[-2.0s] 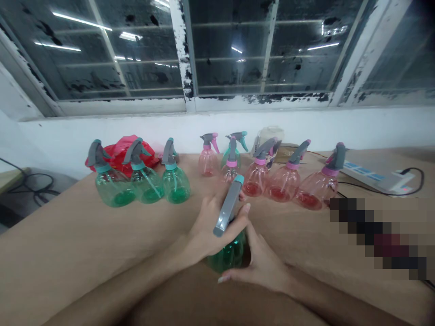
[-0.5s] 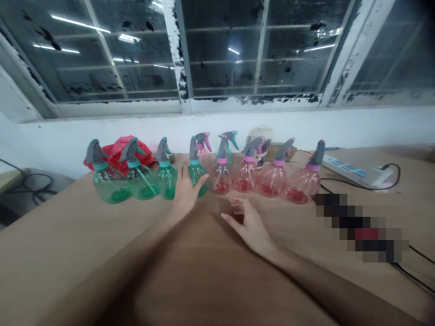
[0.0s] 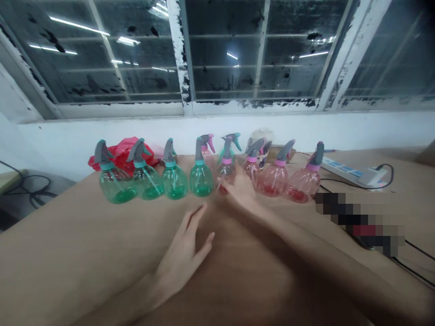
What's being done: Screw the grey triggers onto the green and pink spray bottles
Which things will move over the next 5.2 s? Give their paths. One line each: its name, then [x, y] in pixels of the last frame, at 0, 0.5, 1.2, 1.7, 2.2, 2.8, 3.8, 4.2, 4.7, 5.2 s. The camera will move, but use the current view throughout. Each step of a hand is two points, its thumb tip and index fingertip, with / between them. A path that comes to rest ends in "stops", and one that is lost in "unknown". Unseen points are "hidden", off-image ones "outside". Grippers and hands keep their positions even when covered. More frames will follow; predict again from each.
pink spray bottle with grey trigger: [226, 171] [228, 180] [225, 226] [227, 219] [224, 227] [228, 225] [229, 227] [229, 229] [229, 223] [227, 223]
left hand: [209, 231]/[207, 205] [212, 225]/[211, 209] [237, 196]/[237, 191] [240, 194]/[239, 187] [240, 197]/[238, 199] [240, 196]/[241, 191] [241, 198]/[242, 190] [243, 200]/[239, 204] [242, 196]/[240, 185] [240, 195]/[238, 195]
right hand: [221, 177]/[235, 159] [219, 184]/[233, 174] [212, 258]/[222, 207] [216, 252]/[225, 198] [216, 262]/[222, 206] [219, 257]/[222, 207] [221, 259]/[225, 212] [220, 264]/[225, 207] [220, 251]/[224, 208] [220, 254]/[226, 204]

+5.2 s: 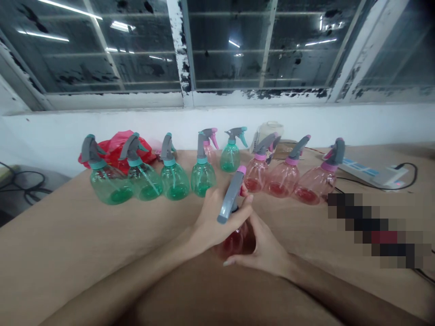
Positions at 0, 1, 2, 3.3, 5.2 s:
pink spray bottle with grey trigger: [235, 233] [234, 230] [235, 190] [229, 168] [229, 168]
pink spray bottle with grey trigger: [258, 168] [258, 168] [258, 168] [255, 168] [228, 259]
left hand: [249, 200]/[247, 201] [247, 198]/[245, 192] [241, 209]/[228, 184] [233, 211]/[233, 202] [257, 209]/[244, 225]
right hand: [226, 264]/[231, 207] [226, 260]/[231, 213] [233, 205]/[239, 180] [253, 165]/[268, 152] unknown

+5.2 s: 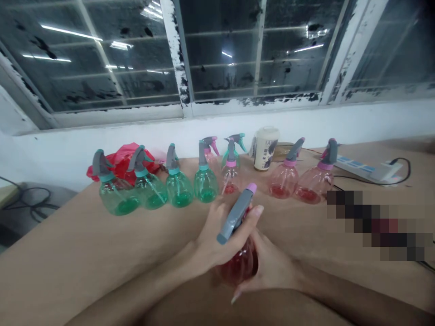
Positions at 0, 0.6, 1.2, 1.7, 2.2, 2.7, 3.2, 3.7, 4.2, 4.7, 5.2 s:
pink spray bottle with grey trigger: [238, 254] [244, 247] [244, 247] [243, 248] [242, 249] [244, 249] [244, 249] [245, 249] [245, 248] [247, 244] [265, 196]
left hand: [261, 209]/[250, 226] [262, 211]/[267, 205] [261, 211]/[261, 215] [267, 223]/[266, 208] [260, 214]/[256, 217] [266, 221]/[262, 204] [262, 214]/[259, 218] [265, 218]/[263, 204] [266, 216]/[261, 212] [267, 210]/[256, 195] [246, 213]/[237, 199]

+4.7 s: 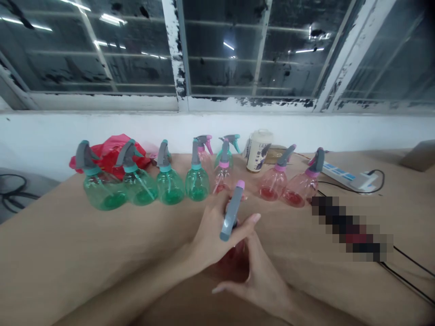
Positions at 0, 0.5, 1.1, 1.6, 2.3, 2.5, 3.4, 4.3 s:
pink spray bottle with grey trigger: [233, 247] [253, 199] [248, 176] [247, 172] stops
pink spray bottle with grey trigger: [275, 177] [275, 177] [275, 177] [277, 174] [274, 181] [265, 205] [241, 272] [245, 280]
left hand: [255, 216]/[245, 199] [234, 215]/[227, 200] [235, 219]/[232, 211] [238, 222]/[235, 214] [237, 223]/[236, 217] [242, 225]/[236, 209] [247, 249]/[254, 224] [251, 244]/[250, 228]
right hand: [214, 291]/[231, 223] [245, 218]/[260, 193] [241, 190]/[256, 178] [251, 187]/[258, 183] [272, 180]/[283, 176] [261, 210]/[271, 200] [216, 294]/[228, 246] outside/[225, 247]

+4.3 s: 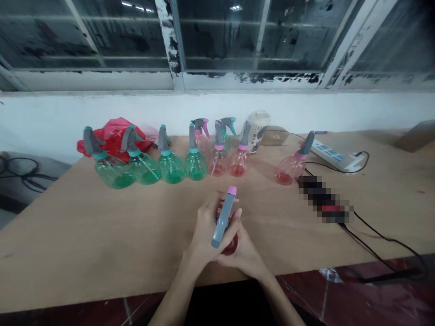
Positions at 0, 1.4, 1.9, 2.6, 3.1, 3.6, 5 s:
pink spray bottle with grey trigger: [228, 235] [226, 235] [226, 235] [228, 236] [228, 234] [239, 230] [236, 215]
left hand: [237, 214]/[236, 202] [236, 216]/[235, 199] [237, 214]/[233, 209] [240, 218]/[237, 196] [241, 213]/[236, 211] [256, 208]/[241, 187] [254, 219]/[233, 186]
right hand: [210, 263]/[217, 216] [209, 275]/[218, 219] [209, 269]/[220, 216] [209, 269]/[218, 218] [208, 267]/[222, 209] [223, 248]/[236, 211] [227, 234]/[229, 216]

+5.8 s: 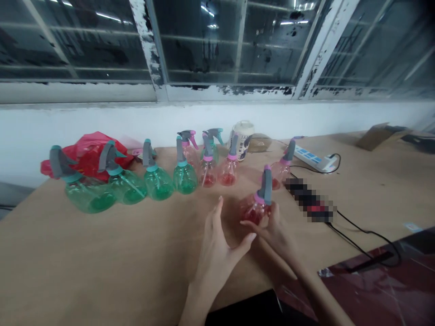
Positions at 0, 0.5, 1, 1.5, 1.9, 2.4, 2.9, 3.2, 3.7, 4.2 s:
pink spray bottle with grey trigger: [258, 205] [255, 182] [254, 166] stops
pink spray bottle with grey trigger: [281, 168] [281, 168] [281, 168] [281, 171] [286, 179] [264, 260] [256, 255] stops
left hand: [246, 234]/[221, 200] [229, 245]/[222, 227] [220, 251]/[221, 242] [222, 255]/[223, 248] [222, 263]/[222, 254] unknown

